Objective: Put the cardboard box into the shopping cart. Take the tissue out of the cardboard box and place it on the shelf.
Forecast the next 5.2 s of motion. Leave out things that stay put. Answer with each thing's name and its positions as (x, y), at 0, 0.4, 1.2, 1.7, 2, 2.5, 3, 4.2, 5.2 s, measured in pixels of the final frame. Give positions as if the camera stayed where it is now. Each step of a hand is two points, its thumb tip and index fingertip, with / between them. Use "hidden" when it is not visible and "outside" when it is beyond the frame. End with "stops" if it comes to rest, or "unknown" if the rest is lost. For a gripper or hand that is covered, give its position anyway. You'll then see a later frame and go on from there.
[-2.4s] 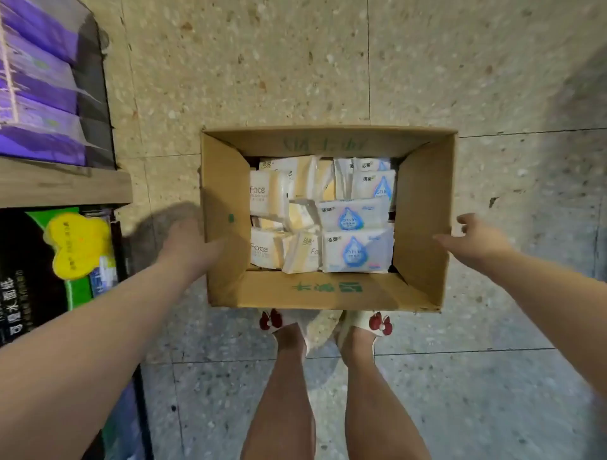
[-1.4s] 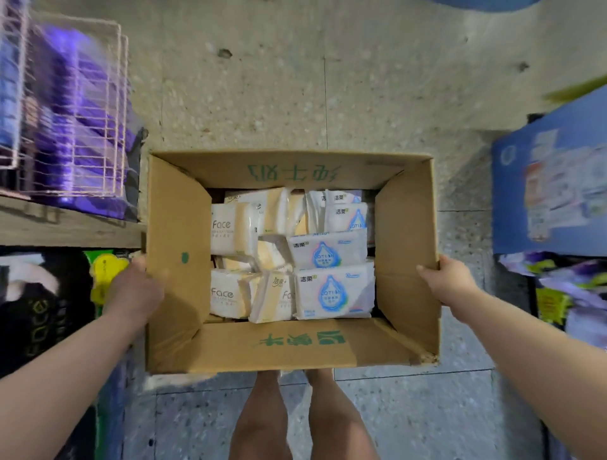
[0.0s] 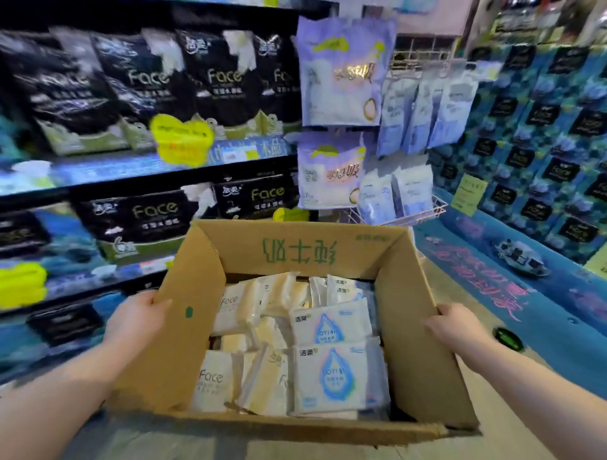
open cardboard box: (296, 330) (96, 413) outside outside outside outside outside outside outside
white tissue pack with blue droplet: (337, 376) (337, 376) (337, 376) (337, 376) (337, 376) (337, 376) (337, 376) (337, 376) outside
left hand: (168, 298)/(164, 297) outside unknown
right hand: (429, 323)/(426, 324) (242, 328)/(247, 334) outside outside outside outside outside outside outside

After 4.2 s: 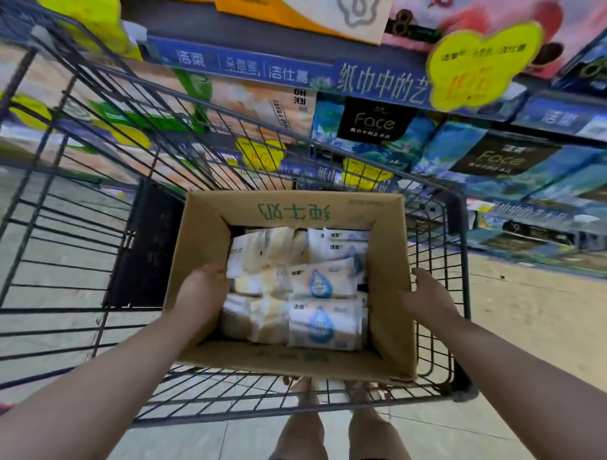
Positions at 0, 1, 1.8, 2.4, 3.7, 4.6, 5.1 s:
white tissue pack with blue droplet: (323, 324) (323, 320) (322, 298) (332, 355) hidden hidden hidden
left hand: (223, 278)/(222, 265) (306, 318)/(298, 316) (297, 288)/(281, 282) (265, 324)/(242, 318) unknown
right hand: (398, 286)/(407, 271) (345, 321)/(359, 312) (341, 299)/(354, 287) (344, 307)/(359, 291) unknown

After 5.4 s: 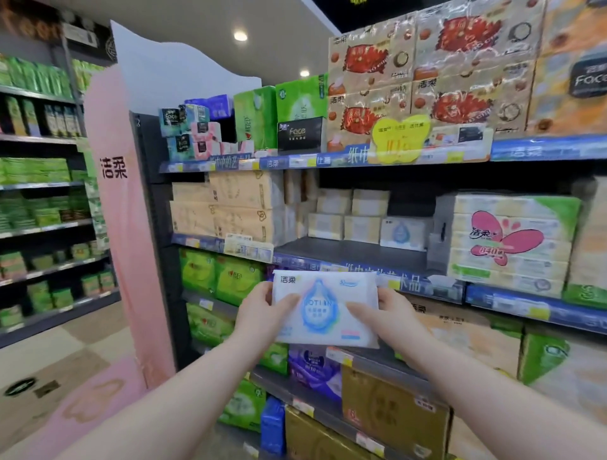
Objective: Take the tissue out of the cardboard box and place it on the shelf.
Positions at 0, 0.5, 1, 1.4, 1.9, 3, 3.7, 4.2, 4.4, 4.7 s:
white tissue pack with blue droplet: (324, 308) (364, 246) (383, 234) (391, 233) (400, 238) (398, 234) stops
left hand: (294, 293)/(289, 289) (345, 238)/(340, 238) (368, 228)/(365, 225) (379, 228)/(374, 224) (386, 234)/(383, 230) (386, 231)/(381, 230) (366, 248)/(359, 231) (372, 274)/(369, 253) (385, 306)/(384, 279) (480, 426)/(478, 375)
right hand: (347, 305)/(356, 298) (381, 244)/(384, 239) (397, 234)/(404, 233) (403, 234)/(414, 232) (409, 237)/(420, 234) (406, 237)/(426, 225) (379, 252)/(384, 242) (391, 278)/(402, 265) (403, 320)/(417, 300) outside/(562, 433)

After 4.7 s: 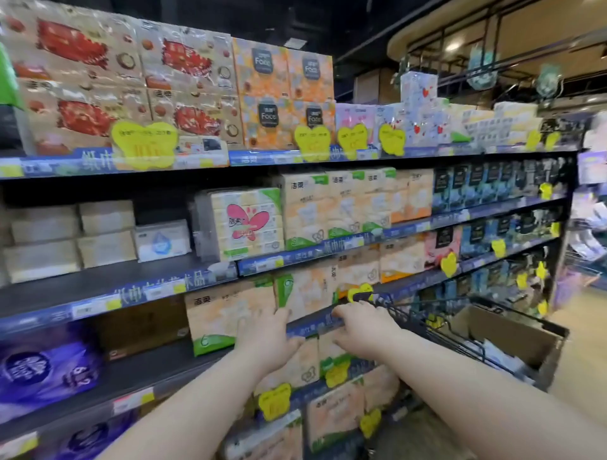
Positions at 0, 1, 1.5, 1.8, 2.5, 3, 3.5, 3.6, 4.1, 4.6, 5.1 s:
white tissue pack with blue droplet: hidden hidden (503, 359) (503, 359) (503, 359) (503, 359) (503, 359) (503, 359) (495, 366) (485, 361) (484, 364)
left hand: (305, 333)/(289, 308) outside (598, 334)/(573, 326) (580, 329)/(557, 323) (552, 330)/(527, 331) (512, 339)/(493, 342) (501, 354)/(483, 361) (498, 358)/(480, 366) (490, 369)/(483, 373) (481, 365)/(476, 364) (480, 370)/(476, 365)
right hand: (334, 332)/(331, 310) outside outside outside (584, 310)/(568, 306) (536, 317)/(525, 317) (508, 340)/(497, 337) (506, 346)/(495, 342) (499, 356)/(498, 358) (505, 357)/(498, 357) (523, 369)/(516, 374)

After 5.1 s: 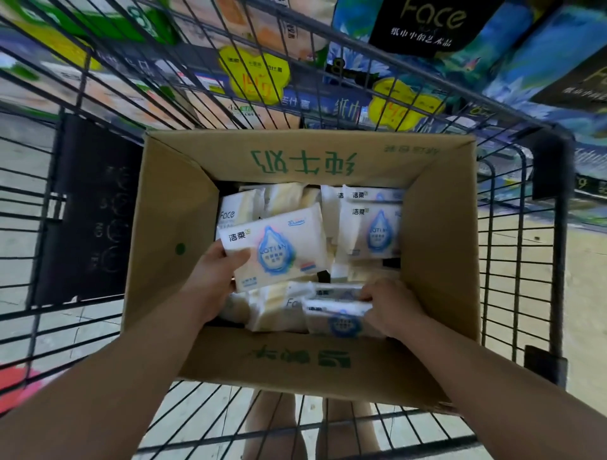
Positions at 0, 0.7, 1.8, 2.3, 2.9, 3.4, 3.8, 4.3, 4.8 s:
white tissue pack with blue droplet: (275, 249) (220, 220) hidden hidden hidden hidden hidden hidden hidden
white tissue pack with blue droplet: (341, 320) (371, 223) hidden hidden hidden hidden hidden hidden hidden
left hand: (248, 249)/(250, 240) (179, 232)/(185, 208) unknown
right hand: (364, 306)/(352, 295) (398, 227)/(402, 207) unknown

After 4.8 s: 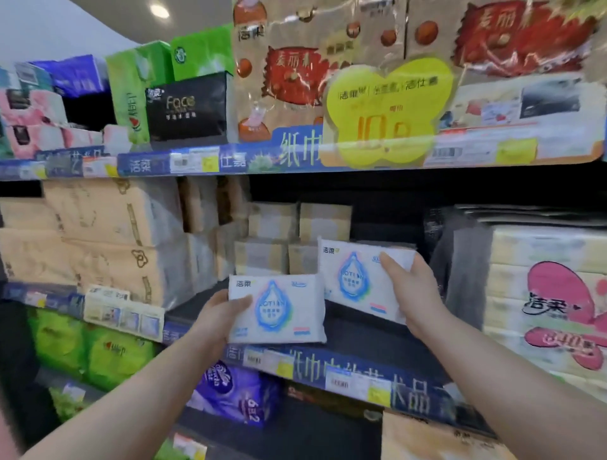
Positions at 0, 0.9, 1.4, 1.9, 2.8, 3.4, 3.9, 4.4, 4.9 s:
white tissue pack with blue droplet: (276, 309) (304, 330) (304, 330) (304, 330) (290, 321) (343, 287) (376, 287) (372, 286) (368, 283)
left hand: (250, 301)/(249, 296) (337, 265)/(336, 261) (346, 276)/(342, 265) (346, 276)/(346, 271) (277, 304)/(261, 308) (318, 272)/(318, 264) (350, 284)/(344, 273) (344, 281)/(343, 271) (343, 277)/(329, 260)
right hand: (383, 251)/(387, 255) (382, 259)/(391, 262) (390, 281)/(416, 261) (398, 285)/(413, 276) (306, 316)/(323, 312) (365, 280)/(372, 268) (394, 289)/(422, 271) (398, 292)/(413, 279) (379, 280)/(397, 243)

